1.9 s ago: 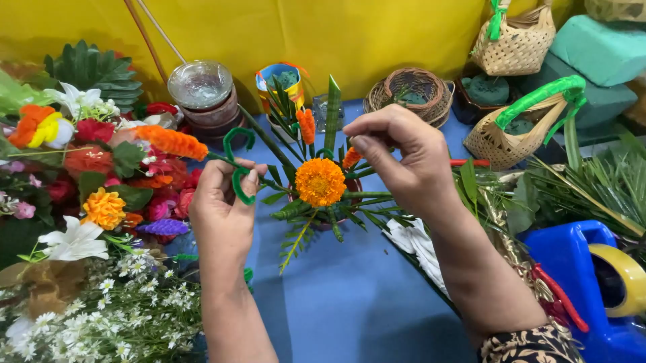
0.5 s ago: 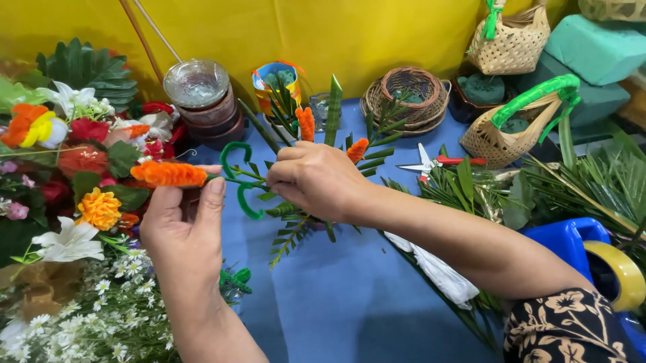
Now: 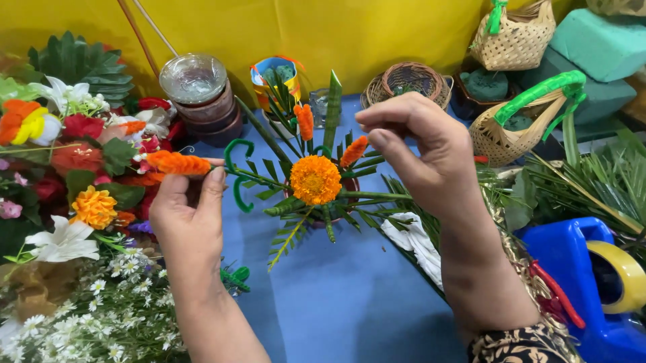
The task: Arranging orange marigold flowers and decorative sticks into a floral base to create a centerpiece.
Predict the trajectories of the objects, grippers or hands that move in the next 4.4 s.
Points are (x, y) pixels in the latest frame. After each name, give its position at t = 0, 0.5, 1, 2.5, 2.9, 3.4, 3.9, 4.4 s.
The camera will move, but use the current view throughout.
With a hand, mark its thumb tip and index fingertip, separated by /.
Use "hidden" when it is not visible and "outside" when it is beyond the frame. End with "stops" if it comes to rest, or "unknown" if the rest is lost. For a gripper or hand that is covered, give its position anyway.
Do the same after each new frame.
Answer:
orange pipe-cleaner flower with green stem: (181, 163) (221, 161) (196, 171) (224, 173) (227, 172) (224, 171) (239, 174) (247, 175)
left hand: (218, 169)/(215, 164) (249, 172)/(247, 164) (236, 175)/(233, 166) (255, 180)/(254, 175) (256, 179)/(256, 175) (253, 180)/(253, 176) (266, 182)/(267, 178) (271, 184)/(273, 180)
right hand: (373, 130)/(363, 119) (438, 121)/(429, 113) (418, 128)/(413, 123) (376, 179)/(379, 181) (362, 188)/(380, 193) (354, 197)/(359, 190) stops

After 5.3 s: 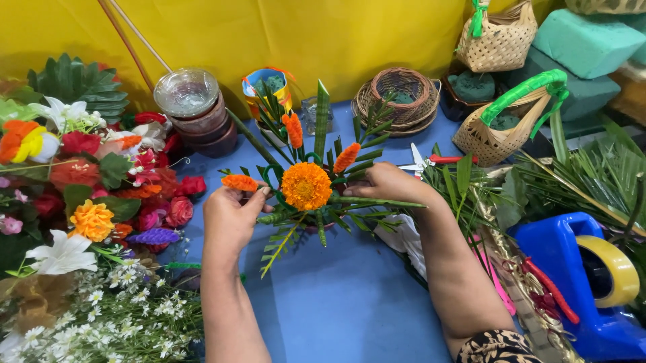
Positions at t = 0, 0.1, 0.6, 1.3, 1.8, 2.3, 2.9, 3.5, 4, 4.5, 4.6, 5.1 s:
orange pipe-cleaner flower with green stem: (347, 157) (347, 157) (347, 157) (346, 154) (349, 145) (355, 136) (357, 136) (355, 138) (353, 140) stops
right hand: (344, 200)/(350, 193) (358, 191)/(370, 190) (369, 155)/(367, 130) (333, 176)/(336, 160) (337, 164)/(339, 161) (341, 152)/(345, 151) (343, 151)/(348, 152) (343, 155)/(346, 154) (341, 160)/(345, 158) stops

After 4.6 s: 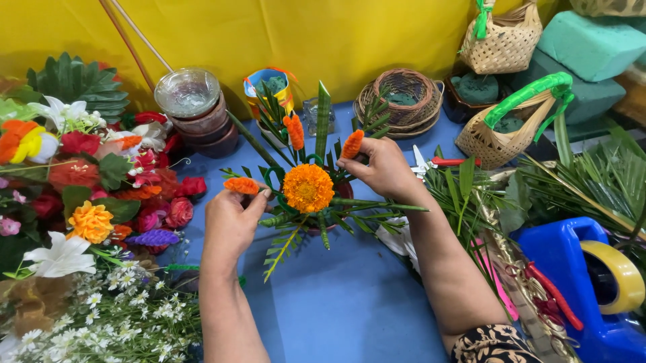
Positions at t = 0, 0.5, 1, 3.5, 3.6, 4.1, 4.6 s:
left hand: (267, 193)/(269, 192) (267, 193)/(268, 191) (267, 193)/(269, 189) (206, 184)/(192, 178) (197, 187)/(180, 183) (194, 201)/(165, 201) (58, 232)/(30, 207)

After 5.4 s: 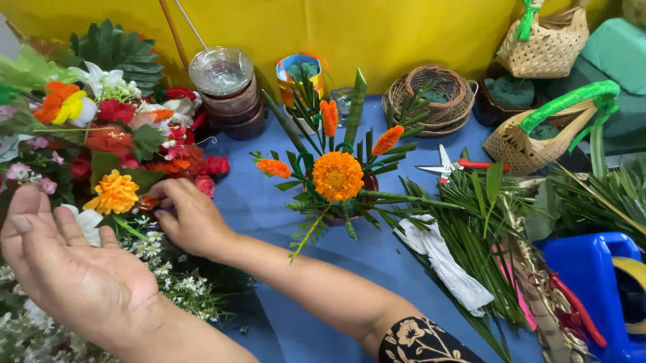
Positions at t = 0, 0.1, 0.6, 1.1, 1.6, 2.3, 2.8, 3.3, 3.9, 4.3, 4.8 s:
orange pipe-cleaner flower with green stem: (149, 203) (149, 203) (153, 199) (201, 235) (232, 315) (407, 219) (427, 156) (445, 121) (448, 121) (428, 119) (368, 116)
left hand: (28, 221)/(30, 192) (28, 221)/(33, 193) (47, 209)/(48, 190) (47, 208)/(47, 189) (38, 213)/(40, 192) (298, 241)/(310, 226) (333, 224)/(341, 223) (381, 214)/(399, 204) (407, 210)/(402, 189) (379, 197)/(385, 178) (385, 199)/(379, 175)
right hand: (162, 216)/(151, 198) (155, 217)/(146, 199) (166, 206)/(164, 198) (214, 244)/(197, 235) (255, 326)/(233, 329) (418, 238)/(423, 204) (409, 197)/(413, 173) (436, 180)/(468, 146) (408, 193)/(414, 188) (396, 188)/(402, 181) (401, 188)/(390, 179)

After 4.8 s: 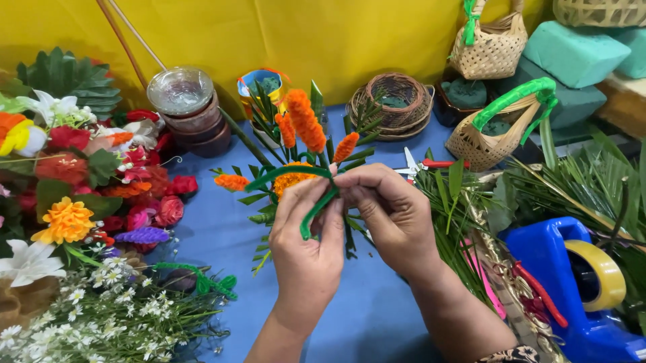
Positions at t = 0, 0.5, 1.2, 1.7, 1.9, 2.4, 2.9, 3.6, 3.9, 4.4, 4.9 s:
orange pipe-cleaner flower with green stem: (306, 122) (337, 118) (392, 137) (372, 127) (367, 125) (334, 110) (323, 116) (320, 114) (347, 119) (305, 109) (308, 111)
left hand: (338, 201)/(331, 178) (340, 202)/(337, 185) (349, 209)/(358, 220) (333, 211)/(340, 215) (322, 204)/(327, 210) (322, 197)/(320, 187) (333, 201)/(328, 191) (334, 193)/(332, 186) (340, 194)/(343, 186) (320, 191)/(322, 183) (321, 192)/(322, 184)
right hand: (352, 189)/(342, 181) (342, 195)/(344, 176) (356, 199)/(341, 180) (346, 216)/(327, 194) (343, 213)/(342, 195) (358, 187)/(351, 173) (370, 175)/(348, 161) (356, 173)/(346, 151) (363, 171)/(347, 160) (351, 171)/(347, 153) (350, 172)/(336, 162)

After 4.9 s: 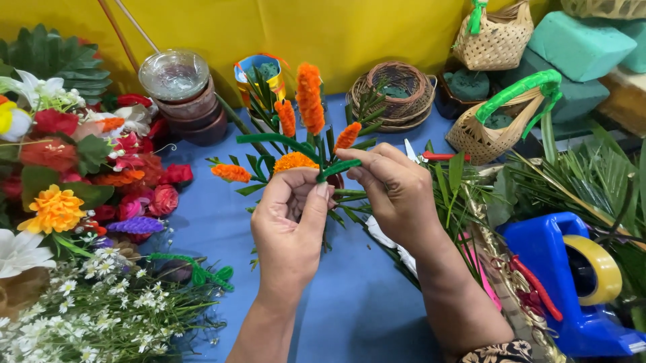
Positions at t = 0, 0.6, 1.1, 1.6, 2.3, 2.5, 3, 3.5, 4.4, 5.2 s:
orange pipe-cleaner flower with green stem: (310, 100) (339, 105) (406, 127) (376, 154) (446, 130) (433, 147) (378, 188) (347, 212) (341, 196) (336, 191)
left hand: (323, 184)/(323, 176) (332, 184)/(336, 178) (367, 201)/(363, 198) (317, 193)/(331, 180) (256, 184)/(252, 153) (228, 181)/(227, 156) (243, 185)/(244, 162) (254, 189)/(258, 165) (272, 198)/(275, 173) (291, 201)/(289, 206)
right hand: (353, 163)/(338, 154) (357, 171)/(352, 132) (384, 173)/(392, 173) (372, 197)/(370, 188) (400, 178)/(401, 163) (389, 179)/(393, 167) (357, 200)/(354, 192) (369, 210)/(329, 205) (328, 194)/(329, 190) (328, 196)/(330, 195)

